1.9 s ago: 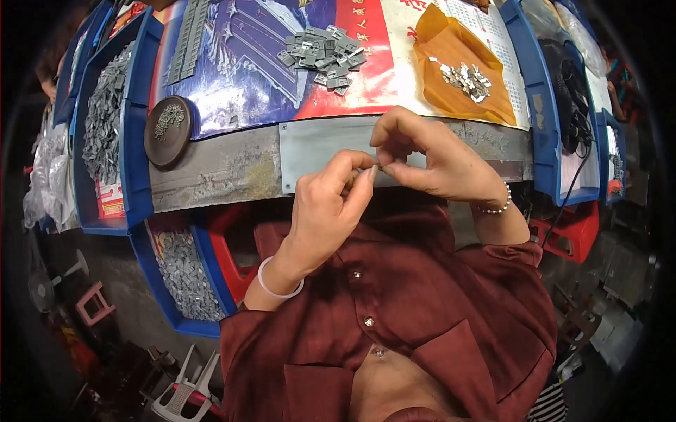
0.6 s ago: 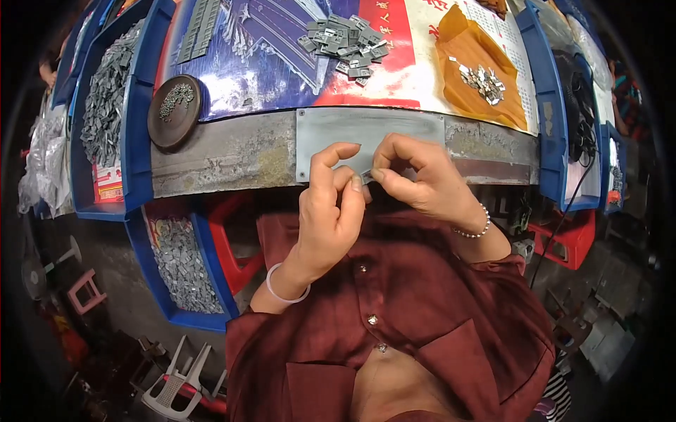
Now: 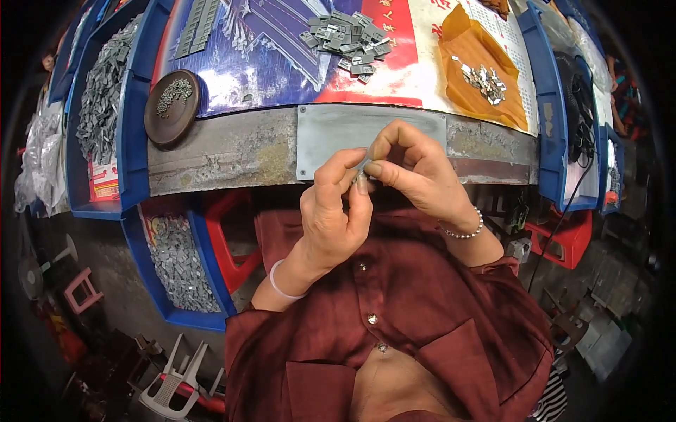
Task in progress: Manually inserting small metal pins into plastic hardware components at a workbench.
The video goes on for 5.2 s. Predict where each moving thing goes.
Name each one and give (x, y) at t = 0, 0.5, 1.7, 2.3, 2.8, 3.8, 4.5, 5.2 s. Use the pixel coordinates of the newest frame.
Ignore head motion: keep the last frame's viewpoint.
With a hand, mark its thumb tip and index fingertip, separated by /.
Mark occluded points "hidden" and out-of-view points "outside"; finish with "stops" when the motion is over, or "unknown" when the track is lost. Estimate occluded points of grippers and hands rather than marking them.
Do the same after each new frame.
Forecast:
small gray plastic housing: (362, 168) (369, 176) (359, 180) (349, 180) outside outside hidden hidden
left hand: (359, 178)/(353, 147) (362, 184)/(356, 147) (354, 185)/(348, 146) (338, 183)/(339, 139) (252, 140)/(220, 120) (259, 151)/(229, 138) (247, 135)/(227, 117) (245, 130)/(233, 111)
right hand: (371, 171)/(374, 157) (382, 163)/(373, 147) (375, 170)/(368, 155) (366, 189)/(353, 169) outside outside (336, 13)/(334, 6) (324, 14)/(318, 7)

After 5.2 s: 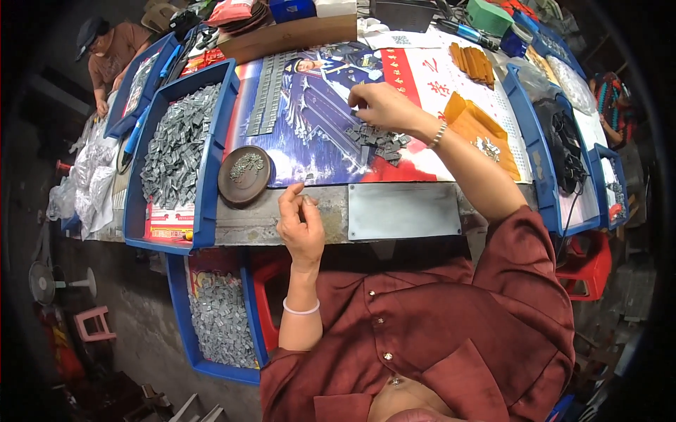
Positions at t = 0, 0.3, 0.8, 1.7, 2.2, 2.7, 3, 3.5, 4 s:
small gray plastic housing: (356, 111) (356, 201) (373, 209) (380, 231) (381, 233) (382, 235) (390, 233) (410, 221) (404, 219)
left hand: (305, 201)/(297, 185) (352, 207)/(344, 187) (361, 207)/(366, 204) (374, 226)/(374, 218) unknown
right hand: (360, 113)/(355, 107) (369, 196)/(360, 178) (393, 202)/(387, 191) (464, 154)/(464, 147) (457, 138)/(458, 136) (463, 132)/(463, 126) (458, 143)/(458, 135) (420, 213)/(416, 201) (420, 212)/(416, 201)

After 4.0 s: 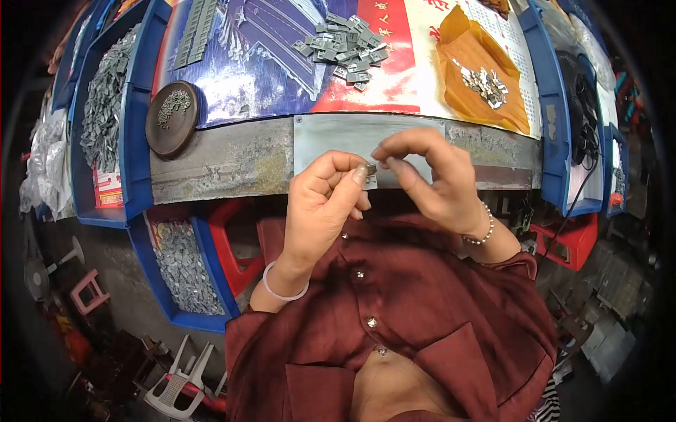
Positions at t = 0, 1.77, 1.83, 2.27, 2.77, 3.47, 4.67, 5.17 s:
left hand: (359, 169)/(367, 167) (298, 154)/(280, 134) (306, 157)/(291, 138) (367, 184)/(368, 167) (369, 178)/(372, 153) (365, 167)/(362, 164) (367, 165)/(367, 159) (368, 167)/(366, 158)
right hand: (394, 163)/(388, 147) (354, 150)/(359, 140) (365, 160)/(371, 150) (392, 172)/(396, 164) (385, 169)/(387, 160) (382, 162)/(384, 150) (379, 154)/(376, 146) (390, 162)/(383, 150)

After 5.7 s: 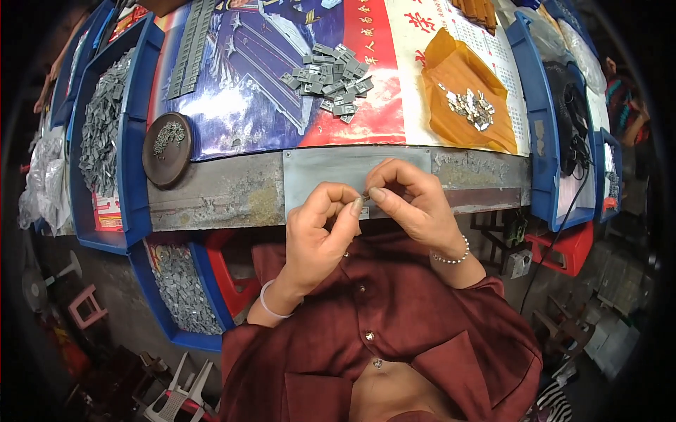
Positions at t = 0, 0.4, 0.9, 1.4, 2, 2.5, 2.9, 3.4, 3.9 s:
small gray plastic housing: (363, 206) (363, 204) (357, 198) (356, 203) (354, 204) (353, 202) stops
left hand: (356, 204)/(353, 200) (354, 205)/(353, 201) (341, 198)/(343, 175) (345, 202)/(341, 172) (350, 209)/(344, 177) (346, 210)/(340, 177) stops
right hand: (373, 194)/(373, 188) (369, 197)/(374, 195) (373, 196)/(380, 193) (362, 201)/(369, 195) (359, 197)/(364, 185) (367, 206)/(360, 187) (365, 204)/(360, 186) (362, 202)/(357, 186) (361, 199)/(360, 187)

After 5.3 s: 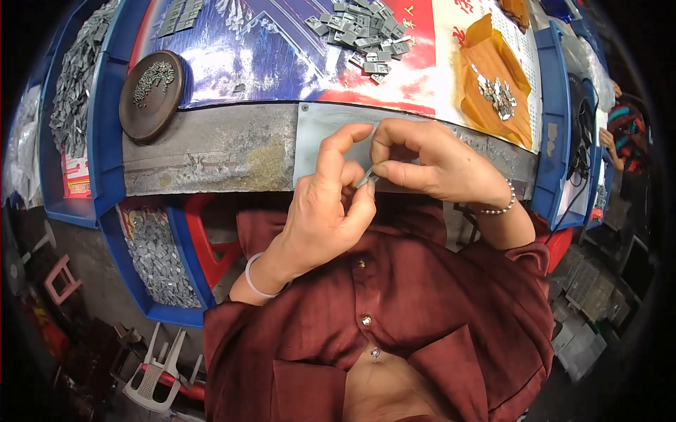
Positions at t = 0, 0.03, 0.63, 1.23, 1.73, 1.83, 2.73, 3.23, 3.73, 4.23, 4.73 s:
small gray plastic housing: (365, 178) (365, 178) (365, 183) (368, 174) (367, 177) (366, 175) (371, 186) (364, 195) (349, 194) (304, 184) (253, 111)
small shiny metal insert: hidden hidden hidden (374, 171) hidden hidden hidden (368, 192) (353, 192) hidden hidden
left hand: (361, 188)/(356, 127) (361, 188)/(356, 127) (361, 191)/(358, 130) (364, 181)/(355, 129) (365, 183)/(356, 131) (364, 183)/(356, 132) (363, 194)/(361, 149) (356, 202)/(348, 152) (338, 200)/(330, 149) (298, 196)/(282, 133) (236, 155)/(209, 118)
right hand: (383, 174)/(390, 162) (382, 174)/(390, 163) (373, 177)/(381, 167) (386, 161)/(378, 157) (385, 171)/(381, 152) (383, 173)/(379, 153) (380, 188)/(384, 173) (379, 199)/(375, 179) (370, 206)/(362, 176) (329, 197)/(319, 172) (277, 116)/(272, 97)

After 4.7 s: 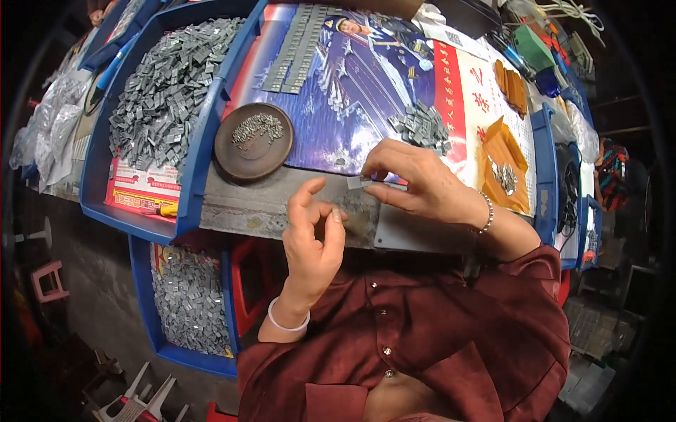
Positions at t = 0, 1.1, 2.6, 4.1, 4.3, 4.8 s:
small gray plastic housing: (358, 183) (337, 23) hidden hidden hidden hidden
left hand: (334, 214)/(318, 180) (326, 209)/(326, 195) (382, 142)/(393, 122) (430, 268)/(429, 256) (433, 274)/(434, 261) (422, 262)/(430, 249)
right hand: (377, 190)/(375, 175) (344, 24)/(350, 19) (458, 233)/(461, 225) (446, 257)/(434, 262) (448, 259)/(434, 260) (444, 253)/(434, 249)

